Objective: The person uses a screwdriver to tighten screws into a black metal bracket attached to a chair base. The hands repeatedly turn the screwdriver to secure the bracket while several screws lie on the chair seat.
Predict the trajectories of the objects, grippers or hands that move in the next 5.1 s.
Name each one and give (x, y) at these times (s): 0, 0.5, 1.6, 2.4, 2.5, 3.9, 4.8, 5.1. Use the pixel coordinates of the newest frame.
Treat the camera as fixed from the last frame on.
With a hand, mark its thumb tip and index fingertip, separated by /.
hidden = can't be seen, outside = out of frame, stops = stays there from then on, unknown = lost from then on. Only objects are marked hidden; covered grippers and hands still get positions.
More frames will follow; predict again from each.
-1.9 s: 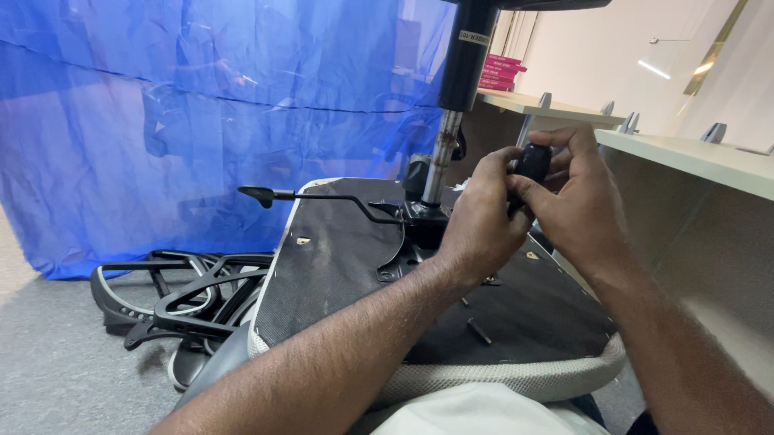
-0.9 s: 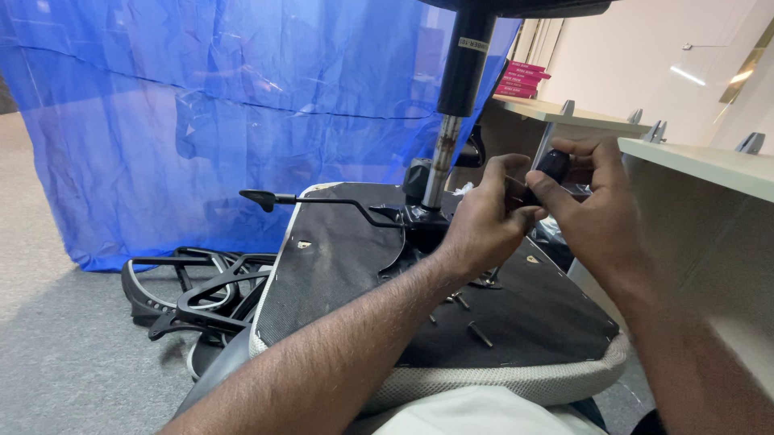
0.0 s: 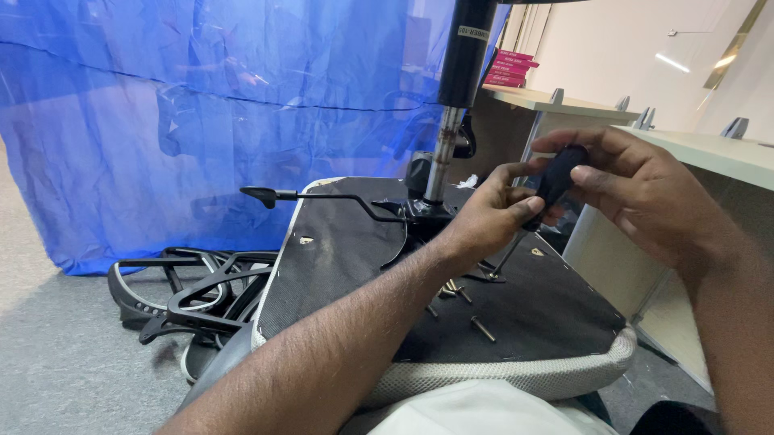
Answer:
black-handled screwdriver: (551, 187) (549, 184) (537, 183) (542, 185) (542, 187) (538, 167) (539, 173) (542, 174)
left hand: (532, 195)/(529, 166) (537, 210)/(531, 174) (545, 206)/(515, 144) (538, 216)/(518, 160) (539, 217)/(520, 171) (532, 203)/(522, 175) (534, 207)/(523, 193) (532, 204)/(526, 194)
right hand: (577, 172)/(551, 145) (569, 169)/(552, 141) (525, 164)/(547, 140) (517, 161)/(570, 145) (518, 161)/(575, 147) (523, 169)/(559, 129) (554, 162)/(560, 132) (558, 168)/(558, 128)

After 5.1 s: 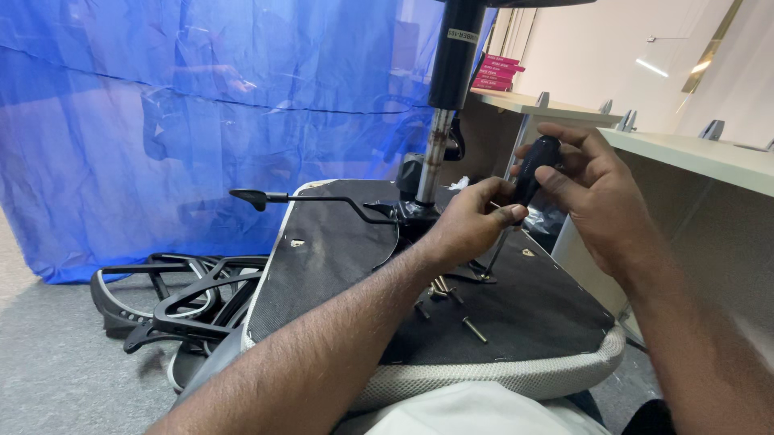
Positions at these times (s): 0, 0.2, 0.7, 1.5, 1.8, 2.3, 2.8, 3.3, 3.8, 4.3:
black-handled screwdriver: (530, 178) (531, 179) (522, 173) (523, 175) (518, 179) (522, 185) (524, 178) (516, 171) (512, 168) (517, 182)
left hand: (520, 207)/(515, 197) (522, 204)/(528, 201) (533, 207)/(516, 198) (527, 212)/(512, 202) (522, 203)/(529, 200) (515, 204)/(530, 203) (529, 201)/(521, 183) (514, 204)/(495, 141) (510, 208)/(497, 137) (506, 199)/(499, 143)
right hand: (544, 172)/(544, 132) (534, 172)/(546, 132) (508, 166)/(538, 131) (517, 160)/(545, 133) (524, 168)/(533, 131) (532, 178)/(524, 137) (514, 173)/(527, 136) (499, 169)/(524, 133) (491, 163)/(521, 134) (534, 162)/(533, 133)

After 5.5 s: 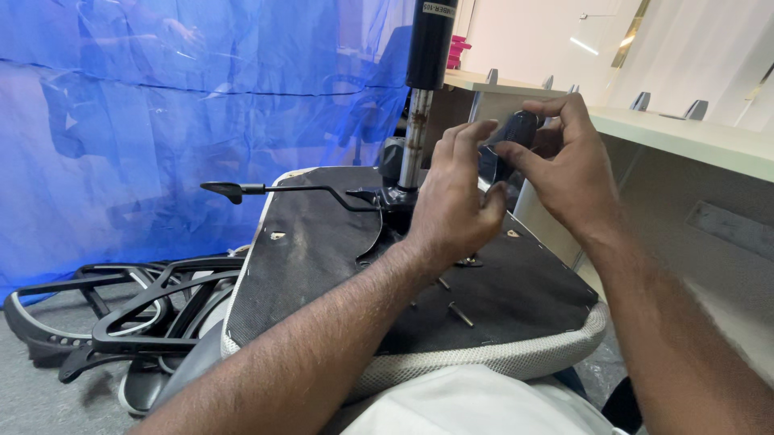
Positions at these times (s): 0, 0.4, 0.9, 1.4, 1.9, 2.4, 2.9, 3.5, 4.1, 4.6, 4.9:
left hand: (497, 187)/(487, 118) (503, 188)/(483, 123) (500, 186)/(485, 123) (488, 177)/(479, 138) (498, 174)/(496, 146) (513, 187)/(487, 128) (506, 194)/(487, 130) (497, 175)/(483, 134) (496, 174)/(494, 149) (494, 175)/(487, 152) (515, 184)/(482, 142)
right hand: (498, 148)/(526, 111) (490, 143)/(526, 111) (497, 142)/(530, 106) (513, 173)/(505, 112) (515, 154)/(508, 109) (497, 150)/(520, 117) (486, 149)/(523, 141) (518, 144)/(543, 99) (524, 154)/(510, 112) (525, 149)/(516, 110) (513, 148)/(515, 110)

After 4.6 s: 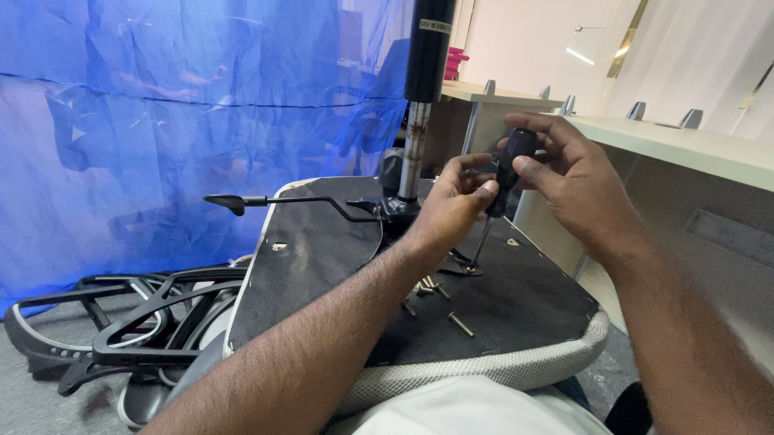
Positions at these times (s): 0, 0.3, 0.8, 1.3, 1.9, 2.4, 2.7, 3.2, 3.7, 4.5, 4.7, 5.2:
left hand: (489, 186)/(483, 162) (510, 195)/(477, 153) (516, 206)/(483, 158) (506, 207)/(476, 140) (499, 198)/(480, 149) (496, 197)/(491, 160) (493, 196)/(494, 163) (504, 195)/(480, 138) (510, 200)/(485, 132) (498, 193)/(475, 141) (495, 188)/(484, 144) (496, 187)/(497, 162)
right hand: (519, 161)/(509, 122) (506, 160)/(508, 122) (490, 155)/(515, 131) (476, 148)/(518, 128) (512, 173)/(518, 123) (535, 171)/(512, 132) (525, 164)/(509, 130) (505, 162)/(517, 132) (491, 148)/(521, 132) (522, 148)/(538, 113) (531, 153)/(530, 114) (529, 174)/(512, 130)

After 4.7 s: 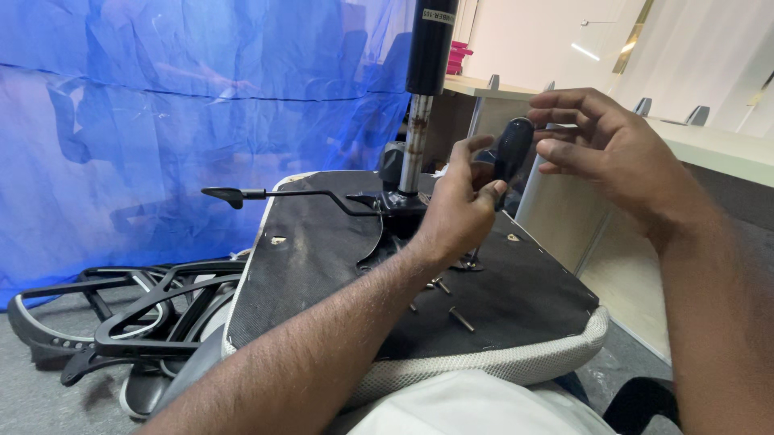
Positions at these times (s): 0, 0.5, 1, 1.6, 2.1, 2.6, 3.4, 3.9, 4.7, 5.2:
left hand: (499, 180)/(488, 135) (500, 180)/(502, 154) (506, 170)/(487, 142) (518, 195)/(492, 126) (507, 176)/(503, 104) (504, 183)/(473, 133) (499, 176)/(495, 150) (493, 165)/(501, 152) (515, 189)/(496, 119) (510, 194)/(485, 125)
right hand: (537, 144)/(536, 104) (535, 166)/(518, 121) (516, 157)/(510, 119) (495, 148)/(530, 122) (505, 141)/(546, 130) (499, 142)/(535, 133) (508, 159)/(507, 118) (520, 159)/(506, 118) (498, 147)/(518, 120) (496, 142)/(529, 117)

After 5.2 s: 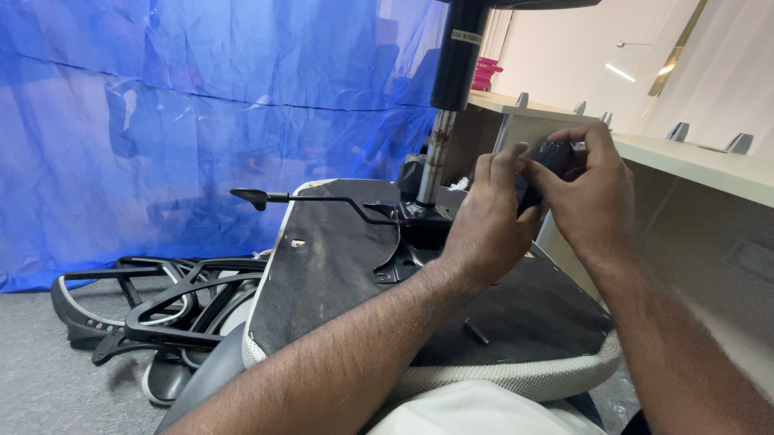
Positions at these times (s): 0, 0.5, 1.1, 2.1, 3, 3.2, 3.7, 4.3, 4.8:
left hand: (538, 211)/(518, 145) (533, 203)/(511, 148) (524, 199)/(514, 165) (529, 194)/(543, 180) (540, 194)/(523, 160) (542, 214)/(524, 162) (541, 212)/(515, 150) (538, 200)/(511, 152) (530, 196)/(512, 163)
right hand: (527, 161)/(560, 140) (520, 168)/(566, 141) (560, 163)/(599, 121) (562, 181)/(556, 140) (536, 174)/(558, 138) (530, 173)/(558, 140) (526, 163)/(564, 146) (559, 154)/(576, 151) (574, 148)/(587, 135)

